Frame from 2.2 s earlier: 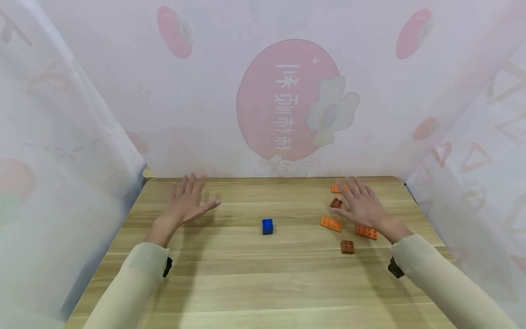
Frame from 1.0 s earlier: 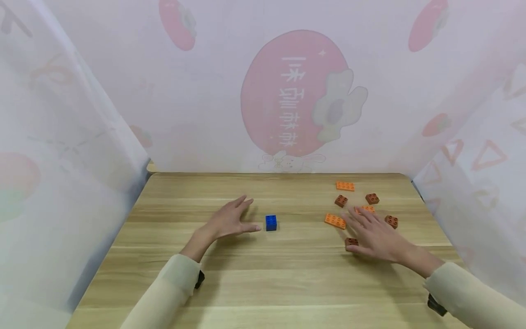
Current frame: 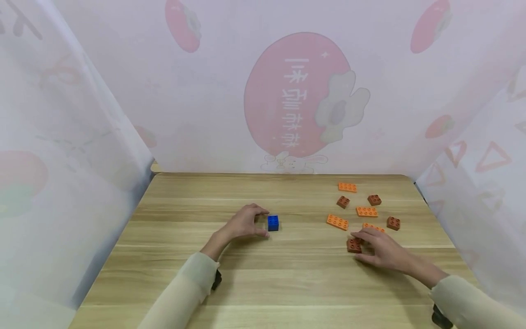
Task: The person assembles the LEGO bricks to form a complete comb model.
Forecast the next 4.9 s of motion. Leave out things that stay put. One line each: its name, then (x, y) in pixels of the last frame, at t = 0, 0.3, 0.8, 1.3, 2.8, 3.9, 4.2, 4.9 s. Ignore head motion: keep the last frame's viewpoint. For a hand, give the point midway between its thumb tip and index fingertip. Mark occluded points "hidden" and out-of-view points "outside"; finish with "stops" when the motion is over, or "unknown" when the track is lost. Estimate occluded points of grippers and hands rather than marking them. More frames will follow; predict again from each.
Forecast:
brown square LEGO brick: (354, 246) (354, 246) (353, 246) (350, 242) (306, 219) (278, 212) (276, 213) (274, 217)
right hand: (342, 244) (342, 244) (342, 245) (339, 241) (296, 219) (269, 213) (266, 214) (263, 217)

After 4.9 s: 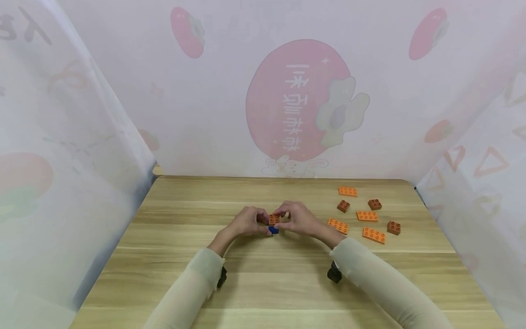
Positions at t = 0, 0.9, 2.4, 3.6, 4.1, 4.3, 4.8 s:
right hand: (264, 220) (264, 221) (264, 220) (289, 214) (309, 215) (314, 217) (322, 222)

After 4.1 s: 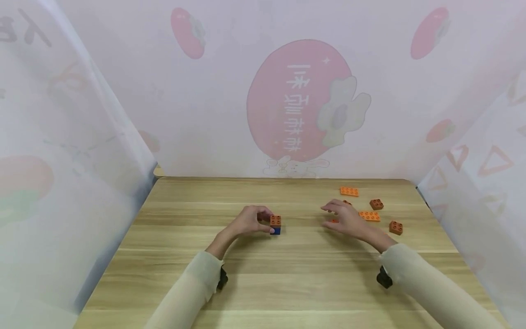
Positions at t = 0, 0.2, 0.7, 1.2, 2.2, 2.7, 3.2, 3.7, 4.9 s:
orange flat LEGO plate: (340, 225) (340, 225) (340, 225) (340, 225) (337, 223) (326, 220) (314, 216) (301, 215) (283, 217)
right hand: (311, 216) (316, 218) (324, 222) (324, 224) (320, 222) (310, 219) (299, 217) (286, 215) (268, 218)

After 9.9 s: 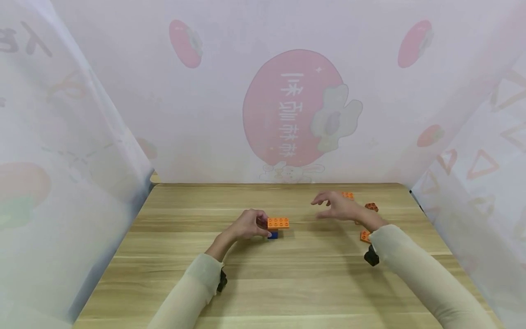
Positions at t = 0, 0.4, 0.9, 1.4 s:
right hand: (303, 210) (314, 207) (324, 207) (328, 209)

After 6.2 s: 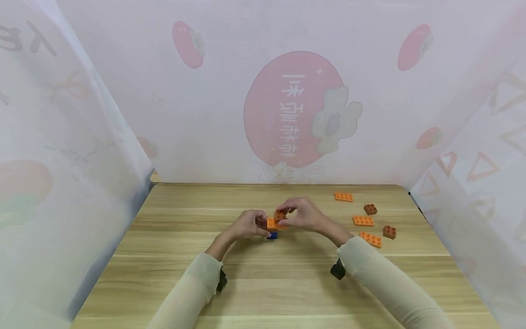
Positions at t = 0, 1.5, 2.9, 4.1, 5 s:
right hand: (268, 217) (260, 220) (260, 221) (263, 219) (289, 215)

